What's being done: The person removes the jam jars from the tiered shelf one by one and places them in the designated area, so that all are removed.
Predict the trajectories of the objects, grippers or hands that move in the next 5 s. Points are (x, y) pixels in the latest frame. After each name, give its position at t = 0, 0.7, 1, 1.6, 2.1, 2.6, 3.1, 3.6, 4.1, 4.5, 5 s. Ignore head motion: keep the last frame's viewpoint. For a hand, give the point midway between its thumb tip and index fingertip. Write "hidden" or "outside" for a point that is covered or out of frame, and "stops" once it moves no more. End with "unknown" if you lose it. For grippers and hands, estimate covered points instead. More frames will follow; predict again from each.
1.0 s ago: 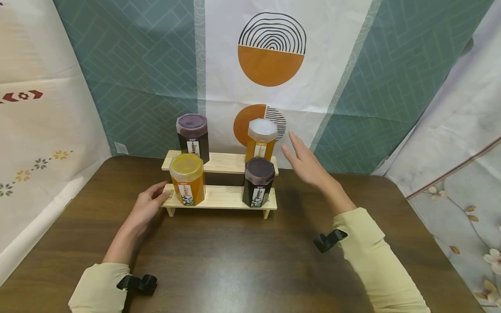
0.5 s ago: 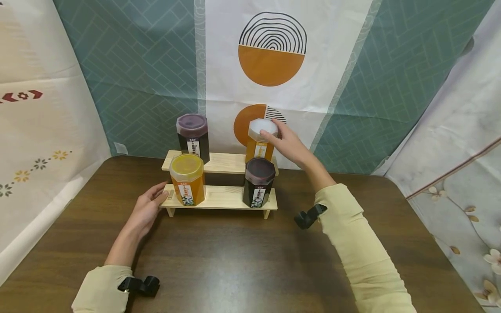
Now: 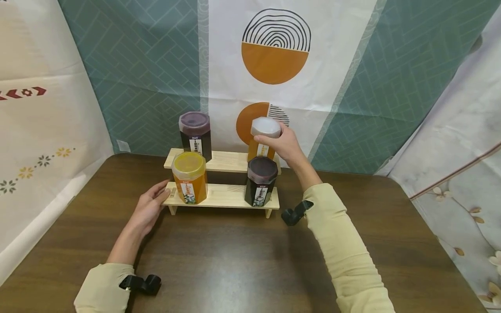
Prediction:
orange jam jar with white lid: (263, 141) (275, 142) (287, 142) (303, 153) (298, 171) stops
right hand: (259, 130) (271, 128) (283, 127) (300, 137) (297, 158) (298, 164) (308, 148) (275, 126) (232, 116) (203, 118) (189, 126)

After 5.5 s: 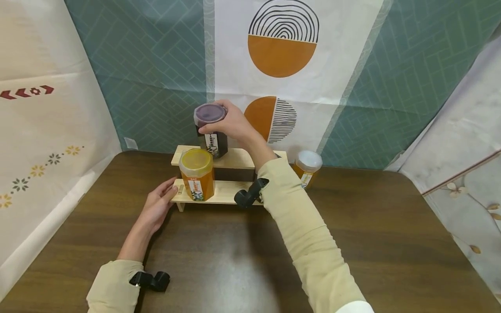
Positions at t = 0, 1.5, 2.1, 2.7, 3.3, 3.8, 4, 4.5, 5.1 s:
dark jam jar with purple lid: (211, 130) (311, 135) (347, 145) (346, 170) (342, 176) (348, 176) stops
right hand: (202, 119) (303, 119) (340, 128) (341, 158) (342, 162) (337, 139) (317, 145) (276, 158) (263, 166)

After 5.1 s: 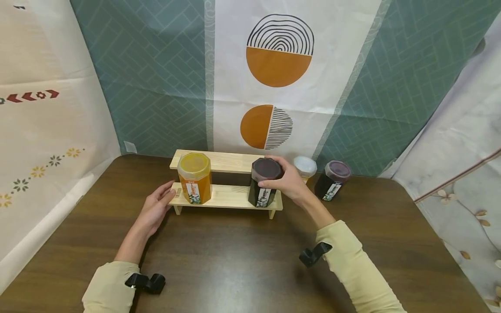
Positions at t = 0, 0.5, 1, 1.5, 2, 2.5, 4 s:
dark jam jar with dark lid: (265, 183) (267, 184) (287, 185) (306, 191) (305, 199) stops
right hand: (260, 171) (264, 170) (285, 172) (303, 179) (304, 188) (305, 178) (189, 161)

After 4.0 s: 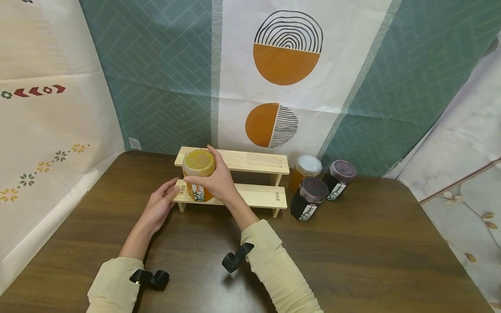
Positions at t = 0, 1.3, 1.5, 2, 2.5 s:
orange jam jar with yellow lid: (200, 175) (244, 178) (258, 173) (298, 165) (338, 168)
right hand: (195, 159) (237, 162) (252, 157) (295, 148) (337, 151)

